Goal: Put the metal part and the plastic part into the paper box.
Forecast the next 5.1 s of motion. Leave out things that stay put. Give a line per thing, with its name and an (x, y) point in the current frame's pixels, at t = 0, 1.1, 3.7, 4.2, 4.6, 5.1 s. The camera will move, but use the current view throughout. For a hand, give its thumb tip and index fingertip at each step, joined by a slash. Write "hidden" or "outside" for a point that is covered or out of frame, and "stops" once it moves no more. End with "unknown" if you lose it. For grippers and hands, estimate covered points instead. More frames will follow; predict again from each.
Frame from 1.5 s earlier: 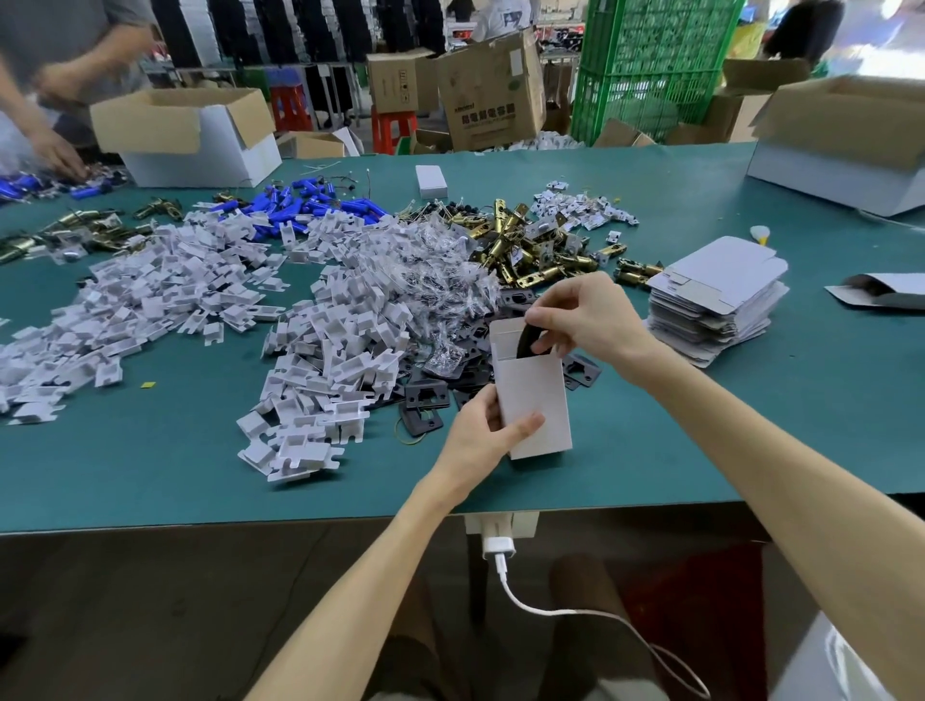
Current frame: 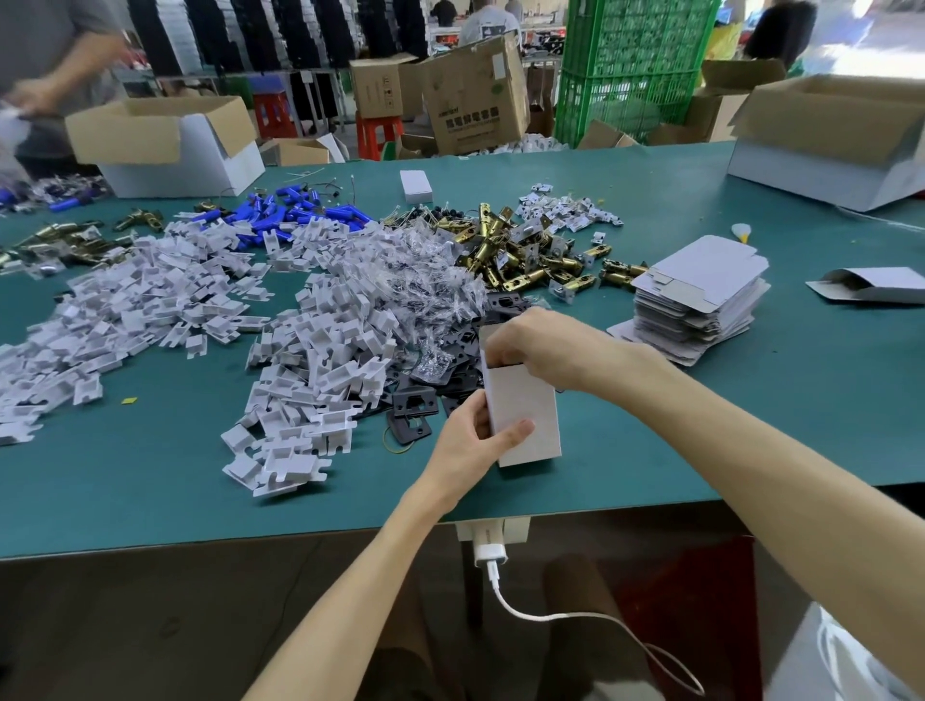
white paper box: (523, 411) (522, 409) (516, 387) stops
small clear bag of screws: hidden hidden (435, 277) (500, 333) hidden hidden
left hand: (531, 417)/(513, 391) (529, 421)/(522, 393) (520, 401)/(509, 383) stops
right hand: (537, 341)/(502, 368) (510, 368)/(512, 372) (447, 258)/(442, 258) (512, 320)/(498, 324) (522, 326)/(504, 343) (499, 359)/(503, 359)

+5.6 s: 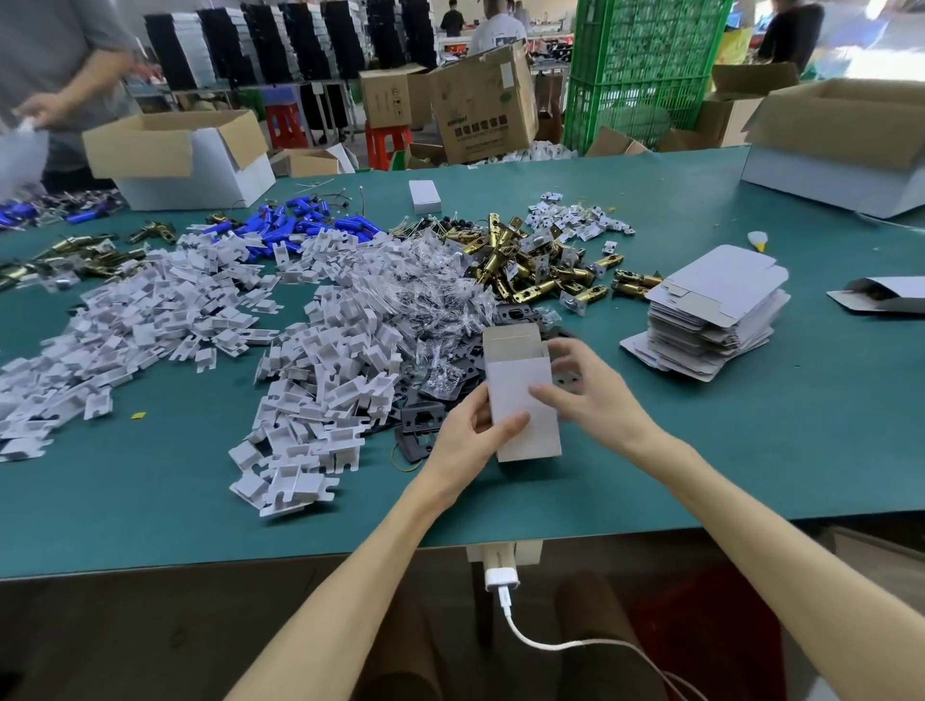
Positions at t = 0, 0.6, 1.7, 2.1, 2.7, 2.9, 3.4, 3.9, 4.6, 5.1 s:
white paper box: (522, 402) (528, 438) (532, 468) (529, 464) (530, 462) (531, 462) (532, 465) (536, 469) (547, 460) (551, 470)
left hand: (525, 411)/(514, 379) (506, 400)/(504, 388) (511, 413)/(511, 411) (498, 406)/(501, 414) (495, 405)/(499, 412) (495, 405)/(498, 414) (502, 401)/(492, 420) (502, 405)/(491, 424) (507, 412)/(520, 403) (507, 412)/(520, 405)
right hand: (530, 389)/(540, 350) (539, 402)/(537, 388) (518, 421)/(526, 407) (515, 432)/(515, 398) (524, 425)/(529, 404) (522, 426)/(530, 420) (521, 425)/(527, 419) (525, 425)/(529, 417) (541, 413)/(539, 400) (540, 410)/(539, 397)

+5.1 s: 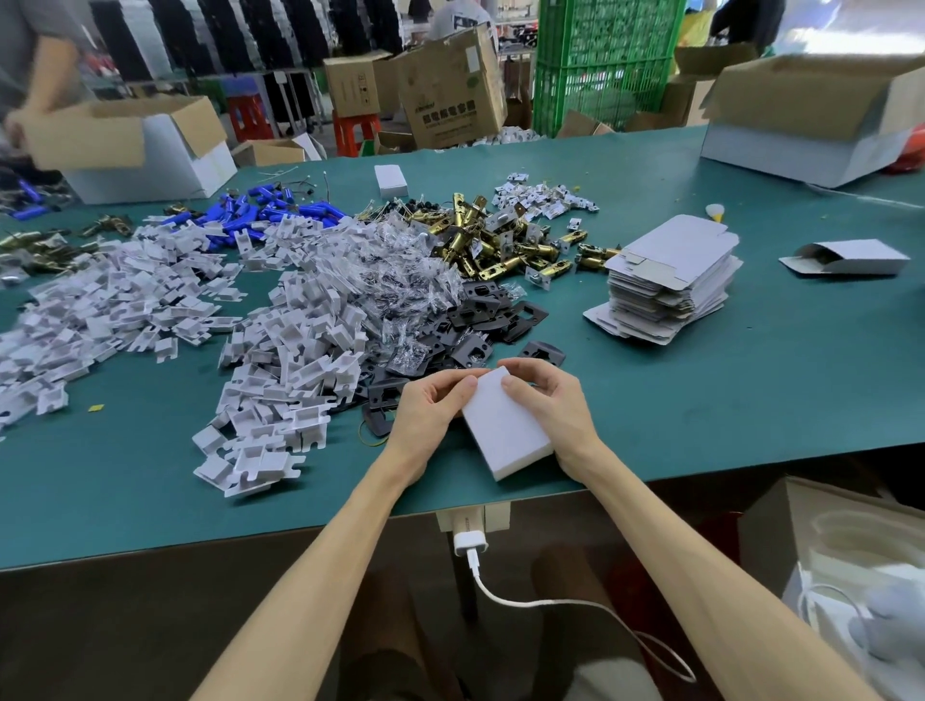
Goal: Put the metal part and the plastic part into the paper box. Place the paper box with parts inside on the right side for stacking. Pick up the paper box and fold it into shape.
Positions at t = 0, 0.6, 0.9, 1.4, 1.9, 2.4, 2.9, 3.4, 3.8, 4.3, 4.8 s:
white paper box: (504, 423) (503, 420) (498, 419) (577, 393) (670, 390) stops
white paper box: (672, 250) (672, 250) (672, 250) (672, 250) (672, 250) (673, 244) (530, 289) (433, 333) (433, 326) (445, 336) (446, 338)
left hand: (472, 382)/(484, 375) (472, 378)/(487, 368) (470, 374)/(483, 364) (465, 374)/(485, 370) (468, 375)/(486, 371) (465, 372)/(485, 370) (467, 374)/(486, 373) (427, 333)/(468, 351) (458, 346)/(468, 323) (485, 385)/(477, 323) (483, 394)/(480, 319)
right hand: (503, 378)/(502, 365) (505, 375)/(503, 364) (462, 408)/(494, 351) (565, 416)/(581, 354) (605, 319)/(627, 275) (645, 289)/(643, 283) (563, 304)/(545, 286) (477, 377)/(467, 350) (490, 363)/(489, 350) (495, 371)/(487, 341) (495, 367)/(487, 338)

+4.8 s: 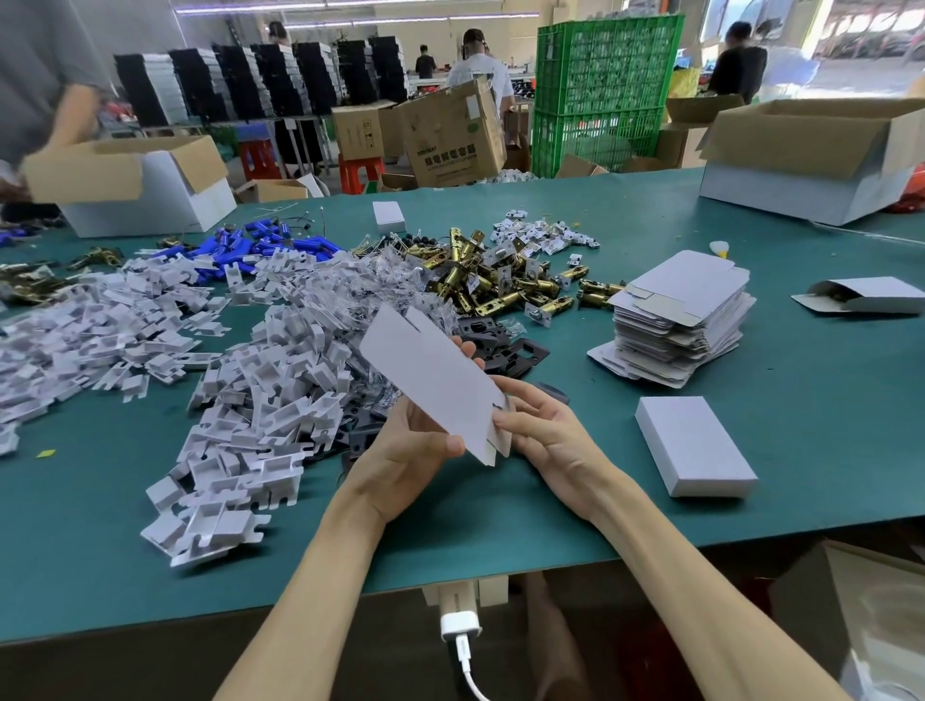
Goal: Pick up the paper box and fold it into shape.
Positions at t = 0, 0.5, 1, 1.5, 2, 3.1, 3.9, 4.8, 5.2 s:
white paper box: (435, 380) (435, 375) (465, 389) (478, 412) (482, 423) (475, 447) (473, 459) (460, 416) (470, 391)
left hand: (476, 446)/(474, 359) (470, 412)/(470, 370) (464, 396)/(468, 385) (460, 398)/(473, 411) (454, 392)/(470, 409) (464, 392)/(473, 396) (456, 390)/(464, 365) (398, 376)/(402, 388) (418, 379)/(410, 380)
right hand: (491, 413)/(482, 380) (494, 411)/(480, 394) (503, 387)/(487, 381) (502, 392)/(488, 398) (509, 386)/(492, 381) (500, 401)/(487, 392) (499, 401)/(494, 376) (505, 382)/(475, 392) (495, 401)/(500, 384)

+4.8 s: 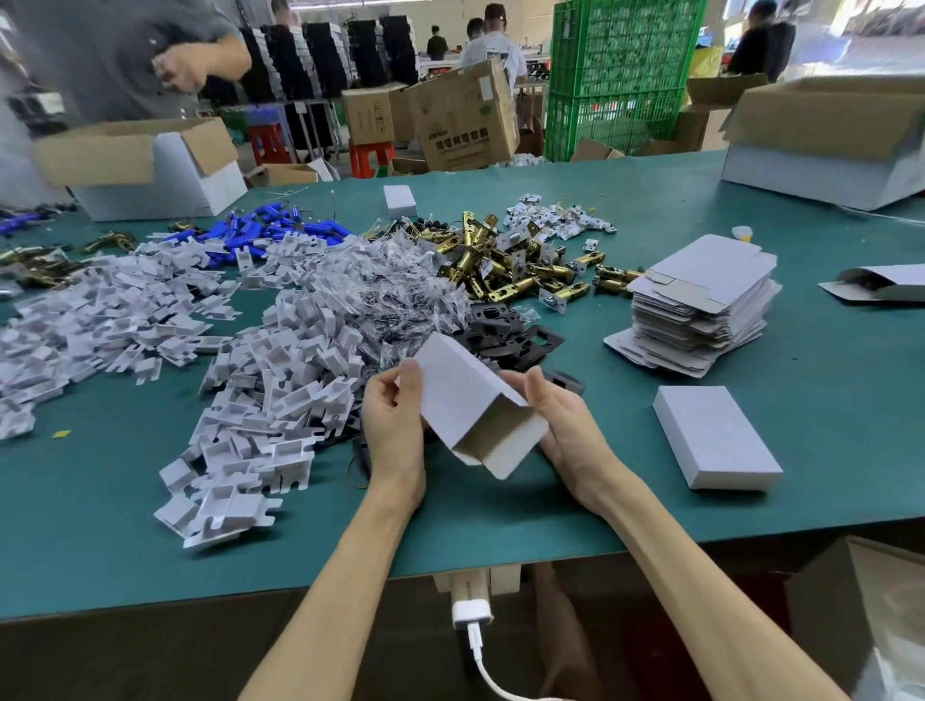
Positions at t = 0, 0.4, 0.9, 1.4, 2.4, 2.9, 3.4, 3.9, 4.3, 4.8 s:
white paper box: (474, 402) (485, 376) (519, 379) (527, 372) (519, 366) (507, 368) (518, 363) (523, 369) (517, 374) (517, 378)
left hand: (410, 361)/(414, 373) (431, 364)/(422, 366) (474, 402)/(474, 363) (468, 378)/(467, 354) (453, 384)/(472, 375) (444, 376)/(460, 357) (450, 378)/(460, 361) (444, 382)/(453, 385) (437, 385)/(442, 378) (437, 376)/(443, 379)
right hand: (522, 368)/(489, 378) (510, 388)/(514, 371) (563, 353)/(538, 361) (545, 366)/(541, 360) (541, 364)/(528, 357) (509, 381)/(506, 378) (531, 370)/(540, 352) (522, 382)/(522, 368) (508, 395)/(516, 369) (499, 408)/(510, 379)

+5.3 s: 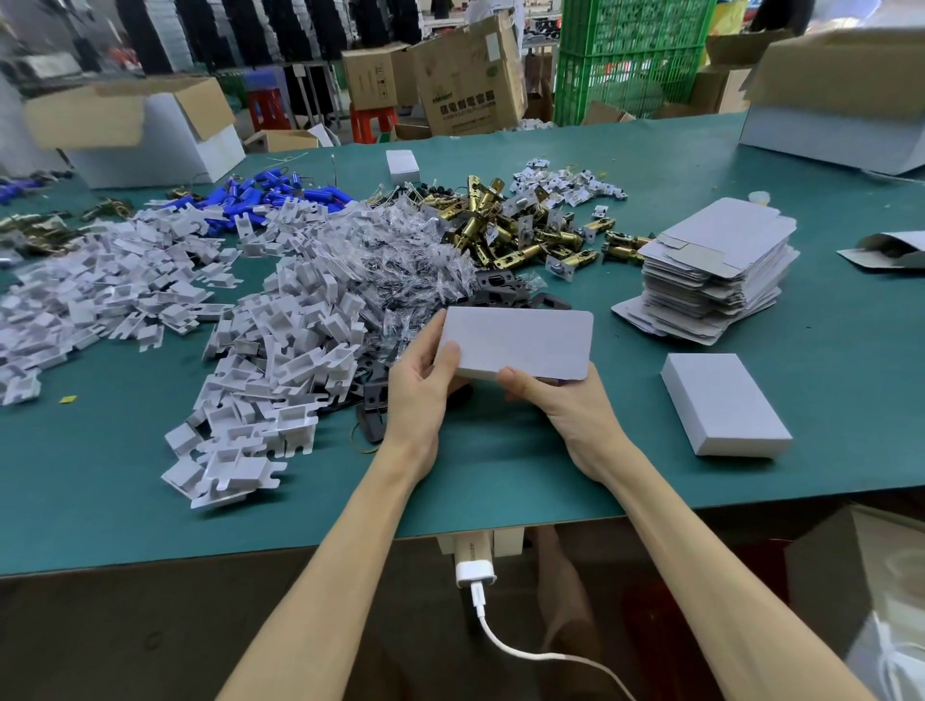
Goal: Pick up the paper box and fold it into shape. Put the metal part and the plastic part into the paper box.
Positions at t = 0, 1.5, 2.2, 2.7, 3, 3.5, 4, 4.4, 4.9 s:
white paper box: (515, 344) (478, 342) (485, 346) (486, 346) (482, 345) (476, 340) (496, 341) (498, 337) (510, 348)
brass door latch: (571, 264) (571, 264) (571, 264) (562, 270) (570, 310) (551, 379) (545, 379) (581, 324) (527, 252)
left hand: (452, 345)/(444, 317) (456, 335)/(465, 352) (463, 338)/(469, 353) (464, 338)/(471, 353) (461, 337)/(467, 352) (456, 335)/(463, 354) (475, 339)/(477, 336) (472, 340)/(484, 346) (490, 354)/(489, 327)
right hand: (501, 371)/(509, 345) (528, 338)/(510, 342) (543, 290)/(564, 277) (548, 285)/(553, 275) (579, 300)/(569, 290) (576, 395)/(578, 365) (542, 384)/(558, 398) (569, 333)/(562, 341) (508, 283)/(536, 256)

